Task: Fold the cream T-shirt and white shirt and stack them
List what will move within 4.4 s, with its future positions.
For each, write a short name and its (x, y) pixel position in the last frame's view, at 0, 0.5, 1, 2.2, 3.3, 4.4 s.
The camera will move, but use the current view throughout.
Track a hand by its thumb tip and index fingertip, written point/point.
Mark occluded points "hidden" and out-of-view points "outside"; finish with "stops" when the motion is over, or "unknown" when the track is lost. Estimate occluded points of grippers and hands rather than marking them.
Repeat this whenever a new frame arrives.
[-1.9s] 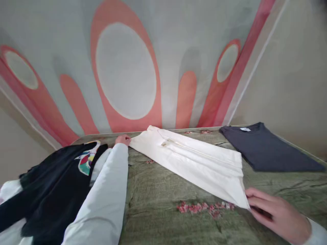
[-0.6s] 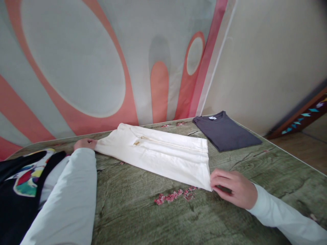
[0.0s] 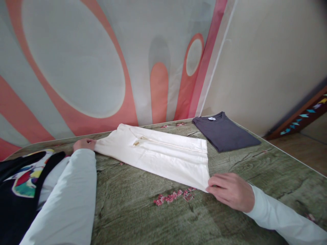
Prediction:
cream T-shirt: (160, 155) (162, 157) (160, 157) (161, 155) (166, 159) (160, 176)
left hand: (96, 141)/(92, 142) (96, 142)/(93, 143) (95, 141)/(92, 142) (192, 197)/(191, 168) (219, 219)/(224, 200) (143, 223)/(153, 218)
right hand: (215, 190)/(211, 194) (216, 197)/(210, 200) (215, 175)/(208, 175) (214, 184)/(215, 187) (216, 153)/(210, 156) (186, 179)/(183, 180)

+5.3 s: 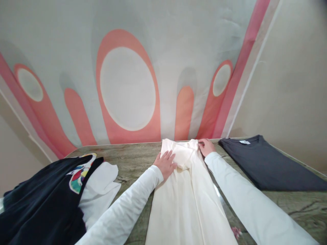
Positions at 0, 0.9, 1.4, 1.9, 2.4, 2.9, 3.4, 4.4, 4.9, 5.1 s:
cream T-shirt: (184, 191) (187, 185) stops
left hand: (176, 164)/(175, 156) (193, 155)/(195, 150) (199, 156)/(198, 149) (195, 154)/(196, 149) stops
right hand: (199, 145)/(197, 143) (198, 142)/(194, 137) (197, 140)/(194, 138) (200, 145)/(202, 146) (198, 148)/(201, 150) (196, 146)/(192, 143) (199, 145)/(196, 146) (194, 146)/(194, 145) (203, 144)/(198, 138) (199, 144)/(194, 139)

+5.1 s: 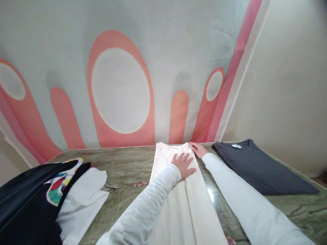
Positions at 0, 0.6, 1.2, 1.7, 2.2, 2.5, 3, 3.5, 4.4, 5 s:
cream T-shirt: (182, 193) (182, 192) (160, 187) (162, 184) (160, 184) (160, 185) (162, 184) (158, 183) (160, 184) (160, 186)
left hand: (197, 170)/(194, 158) (178, 225)/(172, 193) (156, 174)/(159, 159) (153, 210)/(149, 203) (153, 207)/(153, 201) (155, 205)/(158, 201) (203, 214)/(201, 193) unknown
right hand: (193, 148)/(189, 143) (189, 147)/(188, 143) (221, 157)/(219, 154) (219, 160)/(224, 161) (218, 158)/(214, 153) (218, 158)/(213, 150) (218, 159)/(212, 151) (216, 158)/(213, 155) (206, 163)/(203, 154) unknown

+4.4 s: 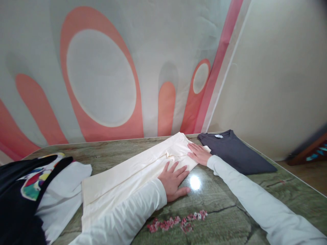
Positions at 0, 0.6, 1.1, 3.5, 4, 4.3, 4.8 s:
cream T-shirt: (146, 174) (144, 175) (141, 179) (159, 189) (162, 179) (163, 172) (166, 161)
left hand: (191, 190)/(190, 172) (161, 210)/(160, 184) outside/(122, 215) outside unknown

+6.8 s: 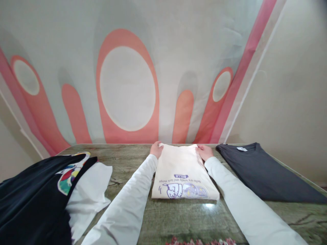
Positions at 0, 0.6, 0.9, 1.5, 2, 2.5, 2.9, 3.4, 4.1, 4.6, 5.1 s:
cream T-shirt: (182, 172) (183, 172) (182, 172) (184, 172) (180, 168) (180, 166) (180, 166) (179, 166) (179, 166) (178, 166) (183, 166)
left hand: (164, 147)/(162, 142) (163, 152)/(164, 145) (168, 156)/(168, 148) unknown
right hand: (196, 149)/(195, 147) (196, 148)/(196, 146) (196, 149)/(197, 146) (202, 165)/(202, 163) (207, 186)/(204, 181) (213, 193)/(204, 186) (210, 192)/(204, 189) (207, 184)/(208, 186) (207, 179)/(201, 173) (203, 188)/(198, 174) (196, 207)/(189, 191)

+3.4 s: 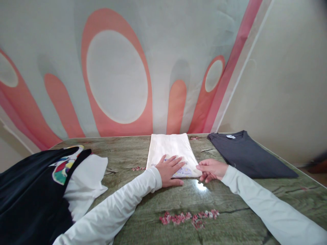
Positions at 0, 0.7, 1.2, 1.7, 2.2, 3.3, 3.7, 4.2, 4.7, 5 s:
right hand: (196, 168)/(197, 170) (196, 164)/(192, 159) (193, 172)/(189, 161) (186, 188)/(180, 175) (198, 165)/(194, 153) (204, 155)/(203, 152) (204, 156)/(203, 154) (206, 157)/(203, 153) (208, 156)/(207, 153) (203, 160)/(204, 156)

